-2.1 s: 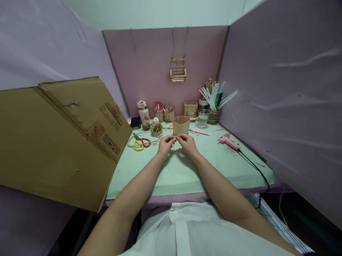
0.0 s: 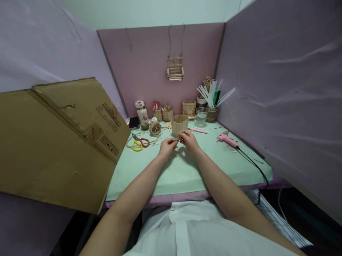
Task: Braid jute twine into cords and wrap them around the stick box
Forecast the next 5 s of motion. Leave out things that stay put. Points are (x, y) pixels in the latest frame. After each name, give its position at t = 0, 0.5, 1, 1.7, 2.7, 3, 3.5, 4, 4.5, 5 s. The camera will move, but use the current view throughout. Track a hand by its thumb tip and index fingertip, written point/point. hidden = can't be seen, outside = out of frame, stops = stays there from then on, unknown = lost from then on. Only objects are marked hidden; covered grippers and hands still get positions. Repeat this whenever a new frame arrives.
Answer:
left hand: (179, 141)/(178, 141) (179, 141)/(180, 140) (182, 144)/(183, 144) (174, 139)/(175, 139) (178, 141)/(179, 141) (176, 138)/(175, 140) (176, 137)/(175, 138) (175, 138)/(173, 140) (177, 139)/(176, 140) (181, 145)/(181, 148)
right hand: (179, 133)/(180, 135) (178, 132)/(177, 138) (181, 132)/(183, 135) (176, 138)/(174, 139) (177, 138)/(177, 139) (175, 137)/(176, 139) (177, 137)/(177, 138) (176, 137)/(176, 139) (175, 136)/(176, 138) (181, 134)/(182, 137)

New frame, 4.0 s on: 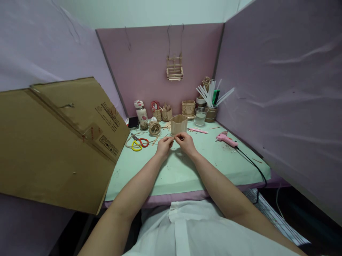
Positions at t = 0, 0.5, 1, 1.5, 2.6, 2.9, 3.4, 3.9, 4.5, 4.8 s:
jute twine strands: (174, 138) (175, 137) (181, 143) (183, 143) (179, 141) (178, 140) (185, 145) (174, 138) (176, 138) (176, 139)
left hand: (174, 138)/(173, 140) (176, 139)/(176, 140) (180, 145)/(180, 148) (183, 144)/(183, 147) (180, 143)/(181, 142) (179, 143)/(180, 143) (184, 146)/(185, 147) (174, 138)/(175, 139) (175, 140)/(177, 140) (176, 142)/(178, 142)
right hand: (175, 137)/(175, 139) (175, 136)/(175, 138) (180, 134)/(182, 137) (181, 131)/(183, 134) (178, 132)/(178, 139) (176, 137)/(177, 139) (184, 131)/(184, 135) (176, 138)/(173, 137) (175, 136)/(176, 138) (175, 137)/(177, 139)

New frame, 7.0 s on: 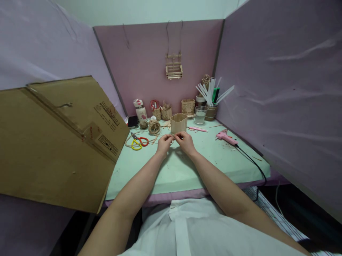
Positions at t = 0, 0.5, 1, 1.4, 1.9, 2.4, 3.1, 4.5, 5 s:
jute twine strands: (174, 137) (173, 137) (173, 136) (175, 137) (178, 141) (182, 141) (178, 139) (177, 137) (173, 137)
left hand: (174, 137)/(173, 137) (173, 137)/(172, 137) (174, 135)/(172, 137) (175, 140)/(176, 139) (177, 143)/(177, 144) (182, 143)/(180, 145) (180, 140)/(179, 139) (175, 136)/(175, 138) (174, 137)/(174, 136)
right hand: (175, 135)/(174, 138) (174, 136)/(174, 137) (174, 135)/(173, 137) (175, 136)/(175, 138) (179, 134)/(180, 138) (183, 132)/(184, 135) (177, 130)/(177, 139) (181, 131)/(181, 134) (175, 136)/(172, 137)

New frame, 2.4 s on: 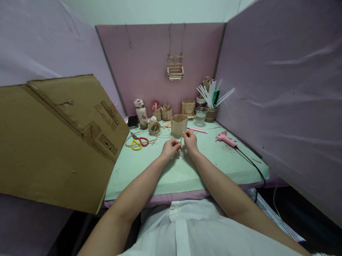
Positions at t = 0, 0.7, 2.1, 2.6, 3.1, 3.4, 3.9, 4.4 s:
jute twine strands: (182, 142) (179, 139) (177, 137) stops
left hand: (182, 144)/(180, 145) (180, 140)/(179, 140) (176, 137)/(175, 138) (174, 137)/(174, 137) (175, 138)/(176, 137) (176, 138)/(177, 138) (177, 139)/(178, 140) (174, 137)/(175, 140)
right hand: (183, 132)/(184, 135) (178, 130)/(177, 140) (181, 131)/(182, 134) (175, 137)/(173, 137) (174, 135)/(176, 137) (176, 133)/(177, 136) (176, 134)/(177, 136) (175, 135)/(178, 133)

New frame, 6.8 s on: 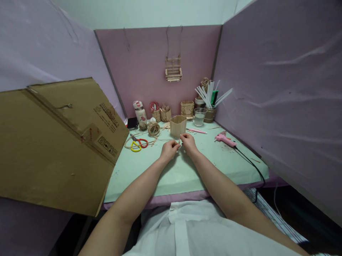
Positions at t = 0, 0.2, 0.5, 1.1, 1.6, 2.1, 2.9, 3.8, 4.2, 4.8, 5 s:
jute twine strands: (180, 143) (182, 144) (180, 140) (178, 139) (177, 137) (181, 142) (173, 138) stops
left hand: (180, 145)/(179, 148) (182, 146)/(181, 150) (181, 141)/(181, 144) (178, 140)/(177, 140) (178, 139)/(179, 140) (182, 142)/(182, 143) (172, 138)/(173, 138) (176, 140)/(177, 140) stops
right hand: (180, 134)/(180, 137) (182, 133)/(183, 136) (182, 130)/(183, 133) (179, 131)/(180, 135) (176, 132)/(176, 139) (182, 130)/(181, 135) (176, 139)/(173, 136) (176, 136)/(177, 137) stops

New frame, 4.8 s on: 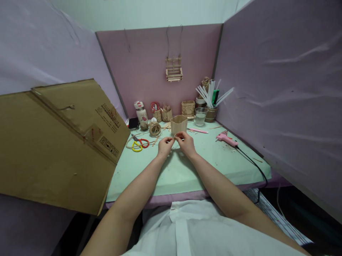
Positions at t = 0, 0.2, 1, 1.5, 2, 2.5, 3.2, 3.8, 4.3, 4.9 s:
left hand: (174, 140)/(174, 140) (175, 140)/(175, 141) (175, 137)/(174, 138) (174, 139)/(173, 140) (177, 140)/(175, 140) (177, 145)/(178, 147) (180, 140)/(179, 141) (178, 140)/(179, 141) (178, 140)/(178, 141) (175, 139)/(176, 140)
right hand: (176, 137)/(176, 136) (176, 137)/(177, 136) (176, 137)/(175, 138) (174, 138)/(174, 140) (175, 136)/(175, 139) (178, 137)/(179, 140) (182, 130)/(182, 134) (176, 135)/(176, 137) (182, 134)/(182, 133) (176, 136)/(176, 139)

